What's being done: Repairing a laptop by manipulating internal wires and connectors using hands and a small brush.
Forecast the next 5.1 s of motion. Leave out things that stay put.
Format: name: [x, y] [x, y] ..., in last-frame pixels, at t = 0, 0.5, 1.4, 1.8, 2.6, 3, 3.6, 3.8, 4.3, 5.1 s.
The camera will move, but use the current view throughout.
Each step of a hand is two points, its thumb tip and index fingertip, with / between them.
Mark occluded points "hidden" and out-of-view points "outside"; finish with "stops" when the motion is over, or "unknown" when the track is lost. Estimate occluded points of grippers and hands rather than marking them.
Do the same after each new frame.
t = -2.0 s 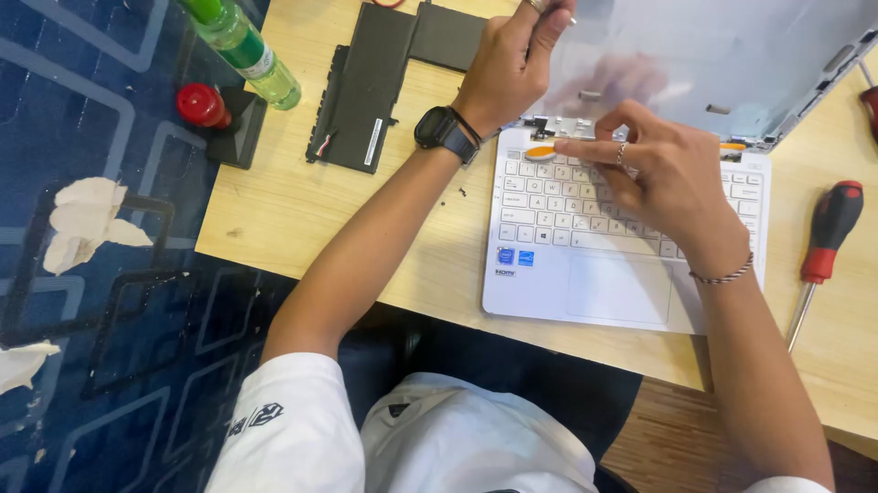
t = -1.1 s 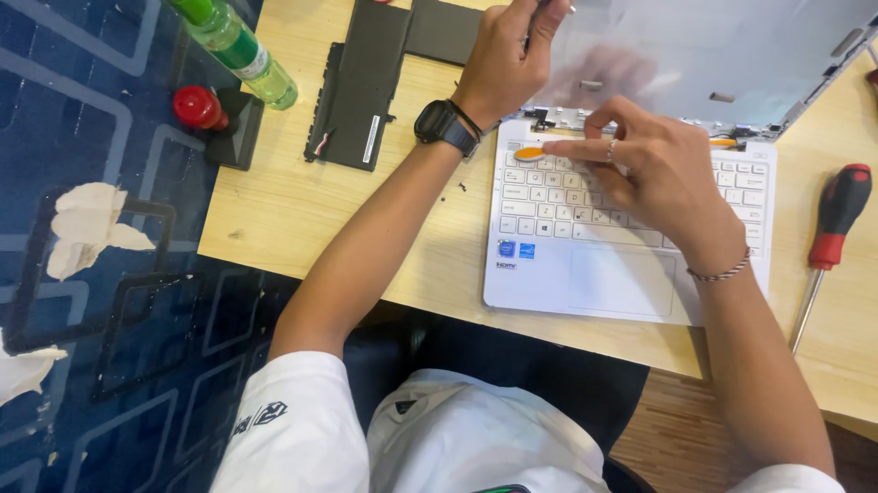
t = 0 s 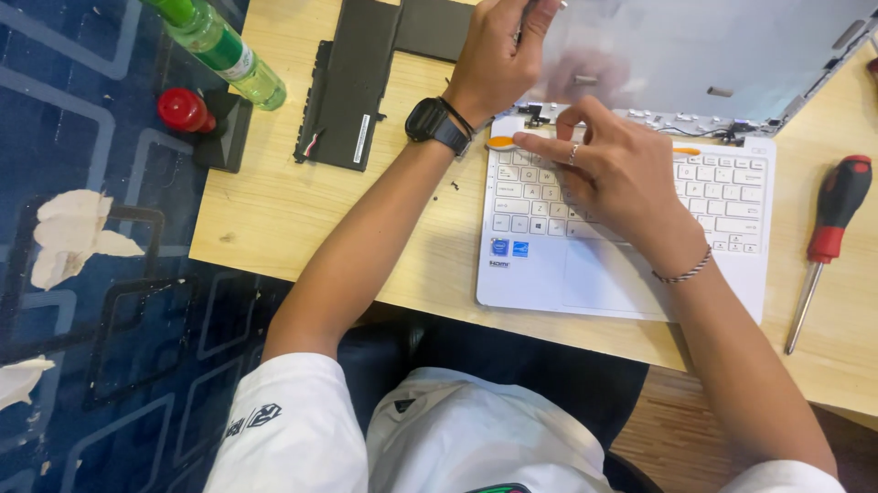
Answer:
orange and white toothbrush: [593, 147] [614, 145] [593, 158] [623, 143] [645, 127] stops
left hand: outside/[559, 8] outside outside/[559, 2] outside/[558, 1] outside/[554, 10] [494, 122]/[482, 126] [510, 139]/[496, 150] [506, 144]/[502, 138] [508, 151]/[502, 144] [506, 146]/[482, 114]
right hand: [557, 145]/[518, 142] [571, 148]/[533, 143] [556, 157]/[516, 145] [580, 135]/[548, 123] [614, 106]/[597, 86] [632, 106]/[610, 77] [629, 104]/[609, 76] [622, 108]/[607, 78] stops

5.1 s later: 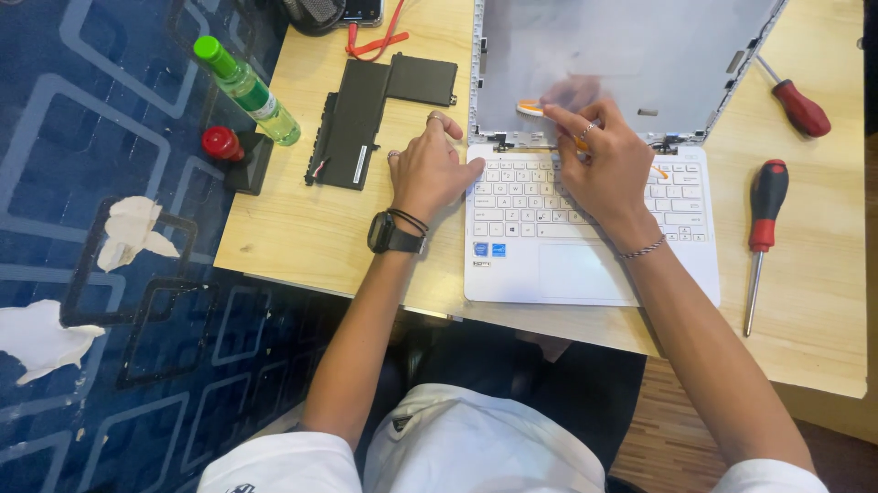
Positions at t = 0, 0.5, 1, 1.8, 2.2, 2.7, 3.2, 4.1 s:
orange and white toothbrush: [589, 144] [586, 143] [590, 140] [583, 142] [572, 145] [573, 147] [571, 157] [577, 157]
left hand: [477, 166]/[457, 142] [473, 159]/[464, 145] [486, 167]/[485, 169] [490, 170]/[486, 166] [486, 174]/[483, 166] [483, 179]/[484, 173] [466, 90]/[466, 100] [493, 91]/[493, 93]
right hand: [564, 132]/[547, 107] [555, 133]/[539, 114] [564, 128]/[546, 108] [561, 129]/[539, 108] [529, 143]/[532, 135] [531, 142]/[536, 136] [523, 151]/[520, 149] [525, 165]/[511, 157]

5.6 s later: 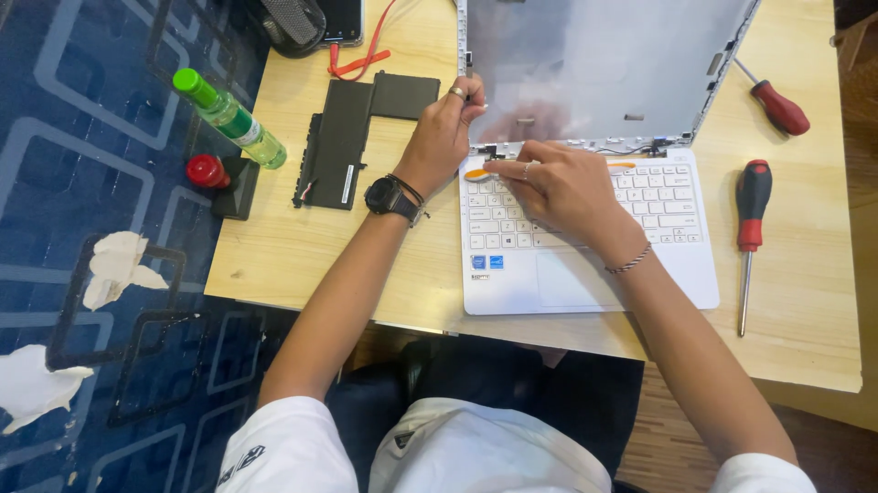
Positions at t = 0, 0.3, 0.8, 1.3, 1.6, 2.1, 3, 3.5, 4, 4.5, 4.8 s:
orange and white toothbrush: [549, 168] [559, 167] [561, 167] [561, 166] [570, 163] [549, 167] [569, 166] [563, 166] [560, 172] [545, 170] [549, 172]
right hand: [508, 171]/[484, 167] [513, 172]/[489, 167] [512, 177]/[497, 171] [518, 172]/[493, 168] [521, 175]/[505, 169] [509, 171]/[483, 168] [518, 173]/[499, 170] [515, 179]/[506, 176] [513, 181]/[502, 177] [500, 176]/[482, 172] [512, 176]/[483, 172]

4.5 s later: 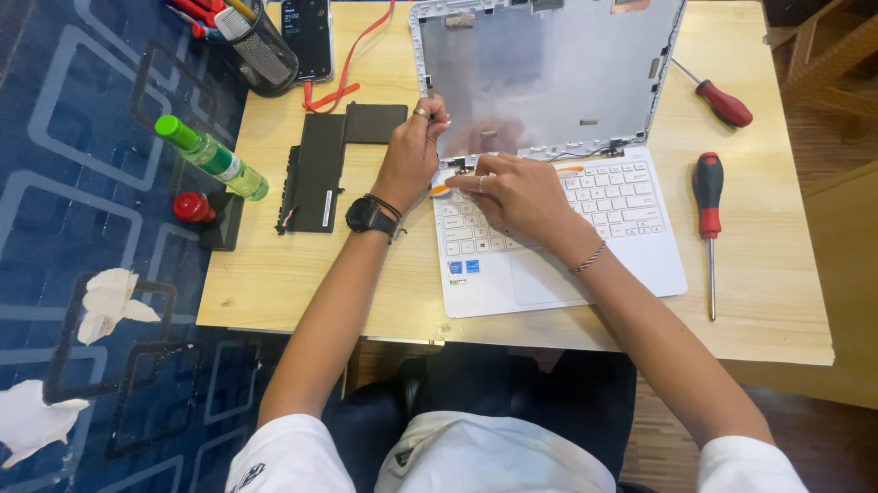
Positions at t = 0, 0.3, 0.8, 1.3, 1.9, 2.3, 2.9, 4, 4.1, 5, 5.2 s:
orange and white toothbrush: [508, 178] [512, 179] [532, 167] [530, 169] [531, 170] [536, 169] [518, 173] [531, 170] [527, 174] [539, 165] [526, 170]
right hand: [467, 187]/[450, 185] [479, 186]/[451, 185] [489, 181]/[475, 176] [483, 186]/[472, 179] [487, 185]/[477, 184] [489, 182]/[482, 182] [477, 185]/[464, 183] [486, 184]/[476, 182] [483, 184]/[473, 183] [495, 183]/[485, 181] [483, 183]/[472, 181]

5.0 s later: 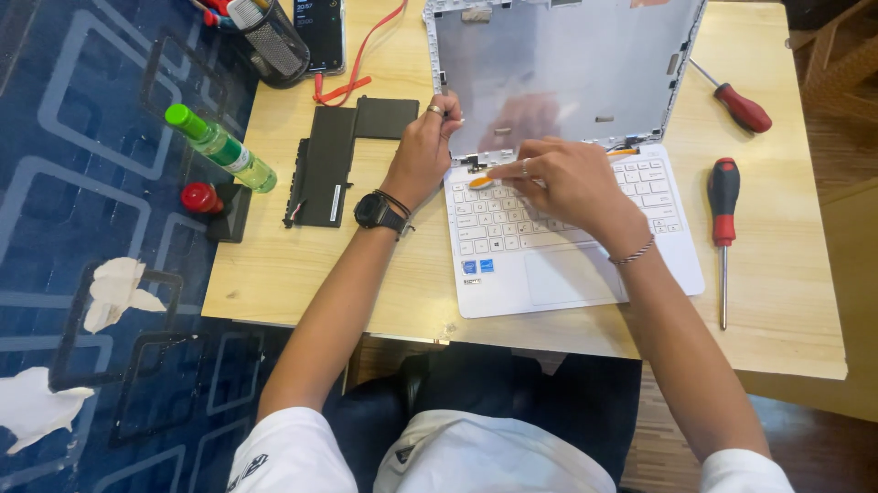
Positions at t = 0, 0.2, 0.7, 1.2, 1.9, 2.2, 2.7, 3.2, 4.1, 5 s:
orange and white toothbrush: [553, 166] [539, 171] [590, 136] [574, 152] [566, 153] [573, 149] [576, 148] [573, 150] [549, 165] [512, 172]
left hand: [461, 119]/[457, 121] [461, 117]/[458, 120] [436, 114]/[432, 132] [454, 143]/[447, 148] [468, 186]/[467, 181] [470, 184]/[470, 177] [469, 184]/[467, 177] [470, 188]/[433, 174] [464, 178]/[442, 161] [452, 177]/[444, 162]
right hand: [507, 182]/[497, 180] [495, 182]/[483, 180] [560, 125]/[547, 113] [529, 147]/[528, 135] [539, 148]/[525, 137] [544, 146]/[531, 132] [546, 144]/[536, 131] [544, 148]/[532, 136] [516, 173]/[501, 158] [475, 179]/[488, 175]

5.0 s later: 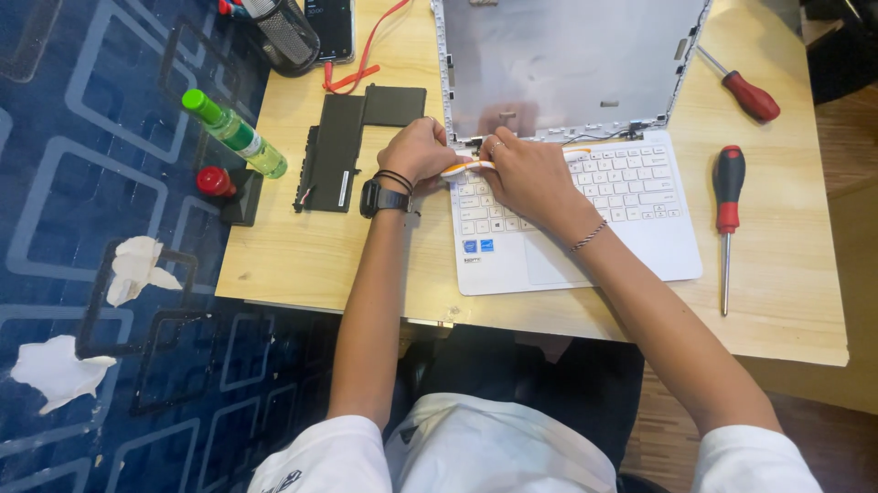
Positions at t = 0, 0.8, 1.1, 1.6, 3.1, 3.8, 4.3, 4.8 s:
orange and white toothbrush: [516, 160] [526, 160] [546, 145] [551, 128] [553, 151] [552, 153] [524, 172] [511, 183]
left hand: [457, 164]/[449, 150] [456, 171]/[449, 153] [461, 165]/[447, 144] [505, 144]/[505, 133] [459, 149]/[460, 142] stops
right hand: [480, 167]/[492, 163] [494, 160]/[494, 151] [513, 141]/[502, 138] [506, 138]/[513, 126] [516, 163]/[500, 163] [512, 167]/[500, 169] [483, 187]/[470, 178] [473, 198]/[480, 195]

